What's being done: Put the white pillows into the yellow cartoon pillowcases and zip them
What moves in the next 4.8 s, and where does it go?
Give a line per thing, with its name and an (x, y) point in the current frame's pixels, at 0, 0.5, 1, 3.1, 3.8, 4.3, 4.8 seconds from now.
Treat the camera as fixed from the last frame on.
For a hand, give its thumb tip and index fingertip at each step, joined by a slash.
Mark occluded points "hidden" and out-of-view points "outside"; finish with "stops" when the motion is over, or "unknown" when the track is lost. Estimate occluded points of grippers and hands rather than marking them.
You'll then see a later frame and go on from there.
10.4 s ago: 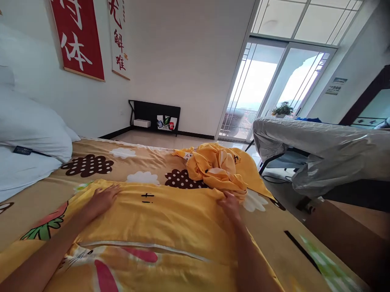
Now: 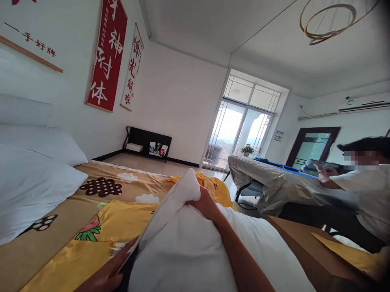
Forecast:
yellow cartoon pillowcase: (101, 247) (101, 247) (101, 247) hidden (110, 240) (112, 252) (118, 224)
white pillow: (210, 247) (232, 248) (241, 245) (203, 238) (209, 242) (213, 249) (202, 238)
right hand: (182, 200)/(185, 192) (186, 242)/(191, 222) unknown

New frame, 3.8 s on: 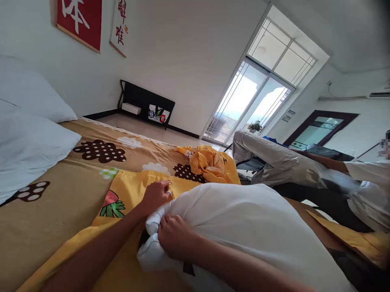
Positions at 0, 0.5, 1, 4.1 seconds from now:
yellow cartoon pillowcase: (125, 231) (131, 244) (133, 209) outside
white pillow: (244, 231) (243, 235) (235, 227) (260, 234)
left hand: (166, 193)/(165, 193) (163, 193)/(163, 194) (168, 199)/(167, 203) (188, 247)/(179, 255)
right hand: (165, 238)/(165, 234) (164, 221)/(159, 211) (182, 199)/(177, 182) (184, 258)/(168, 256)

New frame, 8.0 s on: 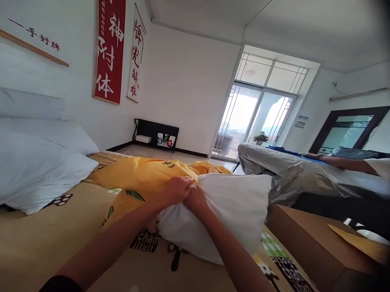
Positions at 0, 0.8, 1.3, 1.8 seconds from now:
yellow cartoon pillowcase: (143, 185) (141, 197) (146, 194) (139, 203)
white pillow: (219, 215) (222, 220) (214, 223) hidden
left hand: (188, 184)/(186, 188) (193, 200)/(187, 208) (125, 172)/(121, 167) (129, 169)/(121, 174)
right hand: (183, 190)/(181, 189) (185, 194)/(186, 189) (196, 194)/(198, 181) unknown

